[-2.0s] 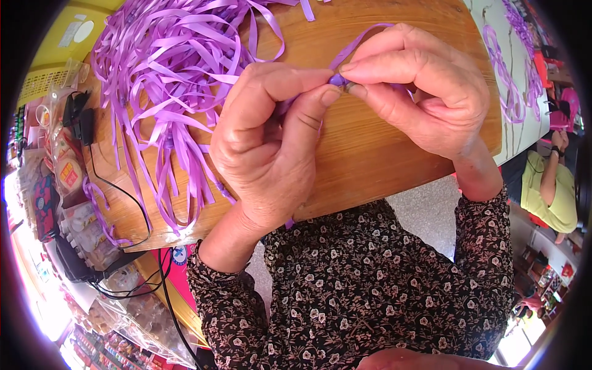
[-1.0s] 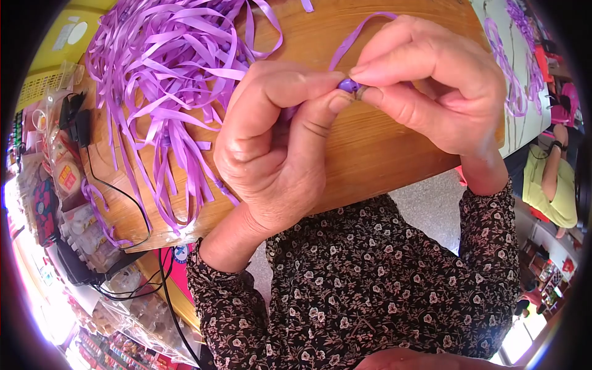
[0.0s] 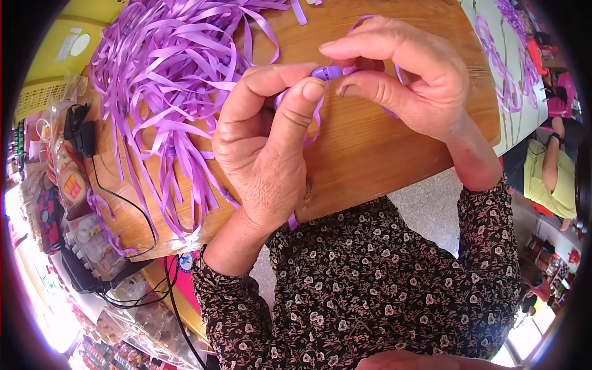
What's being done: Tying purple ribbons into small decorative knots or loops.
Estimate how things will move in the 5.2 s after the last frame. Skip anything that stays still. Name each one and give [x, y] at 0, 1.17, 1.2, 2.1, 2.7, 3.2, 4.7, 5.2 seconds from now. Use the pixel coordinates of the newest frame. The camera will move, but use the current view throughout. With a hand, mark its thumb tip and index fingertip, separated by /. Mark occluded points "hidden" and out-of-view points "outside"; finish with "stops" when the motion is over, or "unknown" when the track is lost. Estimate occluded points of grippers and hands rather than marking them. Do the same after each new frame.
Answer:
purple ribbon with bead: [327, 72] [339, 81] [340, 82] [355, 102] [356, 110] [338, 75] [358, 114] [330, 77]
left hand: [311, 84]/[307, 71] [330, 94]/[324, 90] [331, 94]/[325, 90] [350, 109]/[339, 98] [344, 112]/[336, 99] [319, 86]/[331, 76] [328, 126]/[349, 112] [322, 83]/[339, 85]
right hand: [343, 87]/[330, 50] [376, 87]/[364, 58] [374, 88]/[363, 59] [365, 119]/[368, 95] [369, 110]/[362, 116] [368, 95]/[349, 46] [363, 111]/[362, 123] [356, 82]/[344, 66]

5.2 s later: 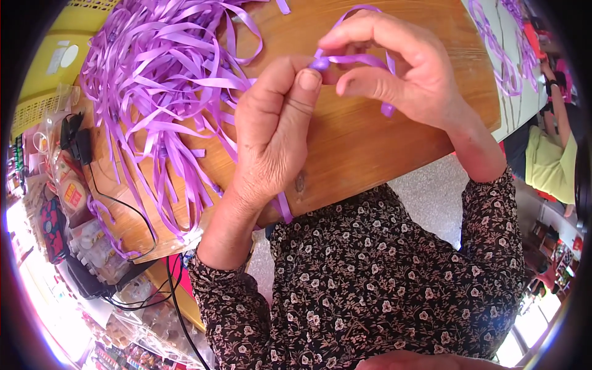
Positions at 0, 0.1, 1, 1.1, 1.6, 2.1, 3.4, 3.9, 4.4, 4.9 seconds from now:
purple ribbon with bead: [320, 63] [330, 62] [329, 63] [333, 67] [371, 8] outside hidden hidden hidden hidden
left hand: [312, 70]/[330, 71] [313, 70]/[332, 69] [314, 67]/[344, 85] [322, 72]/[340, 88] [322, 101]/[324, 95] [258, 66]/[249, 40] [404, 314]/[437, 274] [398, 322]/[434, 283] [391, 314]/[426, 273] [376, 281]/[406, 231]
right hand: [348, 67]/[334, 50] [350, 66]/[334, 44] [347, 66]/[337, 51] [350, 70]/[342, 56] [350, 103]/[345, 91] unknown

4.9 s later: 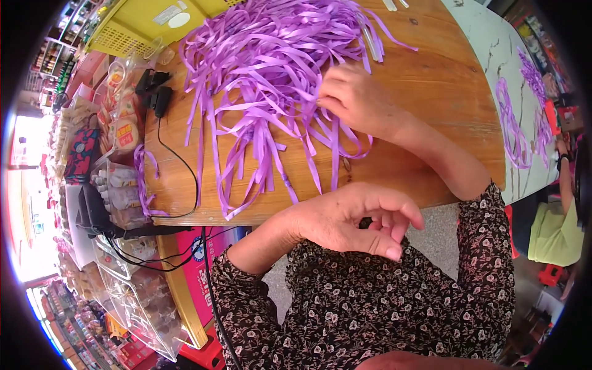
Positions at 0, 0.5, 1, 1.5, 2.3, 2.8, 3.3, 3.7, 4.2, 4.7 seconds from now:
purple ribbon with bead: hidden [392, 105] [426, 83] [390, 77] [393, 91] [388, 95] [390, 96] [384, 86] [381, 92] [380, 104]
left hand: [396, 254]/[419, 224] [343, 84]/[325, 52] [402, 106]/[402, 97] [328, 105]/[330, 89] [381, 91]/[384, 95] [382, 96]/[381, 99] [384, 95]/[382, 90] [381, 95]/[381, 90] [378, 96]/[379, 96] [380, 103]/[380, 105]
right hand: [323, 99]/[327, 91] [445, 47]/[421, 47] [487, 34]/[470, 13] [452, 60]/[444, 50] [421, 86]/[416, 69] [409, 99]/[407, 88] [406, 106]/[392, 94] [394, 101]/[384, 82] [389, 104]/[384, 88] [397, 114]/[388, 95]

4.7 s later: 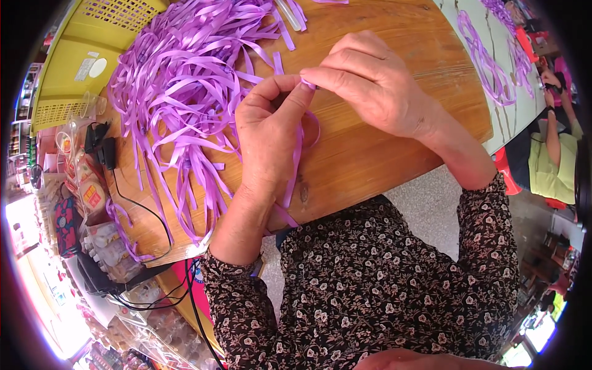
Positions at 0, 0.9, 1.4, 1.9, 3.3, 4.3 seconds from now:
purple ribbon with bead: [308, 84] [305, 77] [302, 75] [305, 75] [314, 80] [320, 83]
left hand: [309, 83]/[309, 85] [308, 82]/[305, 80] [294, 77]/[298, 71] [297, 82]/[303, 78] [297, 84]/[303, 84] [299, 85]/[302, 86]
right hand: [334, 89]/[312, 71] [322, 77]/[319, 74] [318, 76]/[307, 68] [321, 80]/[319, 72] [332, 82]/[319, 55] [333, 94]/[322, 64]

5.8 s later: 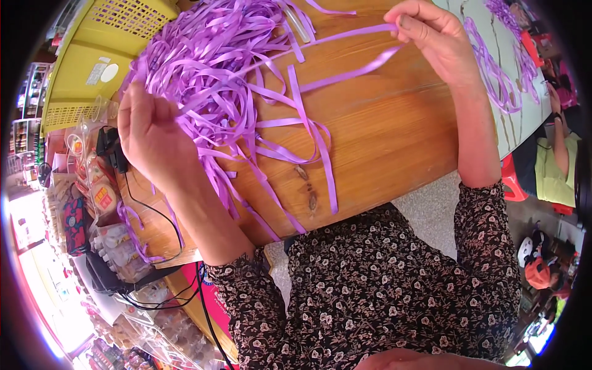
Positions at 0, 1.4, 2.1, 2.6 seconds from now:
purple ribbon with bead: [310, 44] [329, 76] [335, 68] [330, 78]
left hand: [134, 86]/[140, 78] [309, 86]/[305, 73] [317, 81]/[317, 81] [312, 78]/[313, 78]
right hand: [404, 26]/[396, 22] [357, 75]/[354, 62] [371, 48]/[362, 27] [351, 84]/[337, 64]

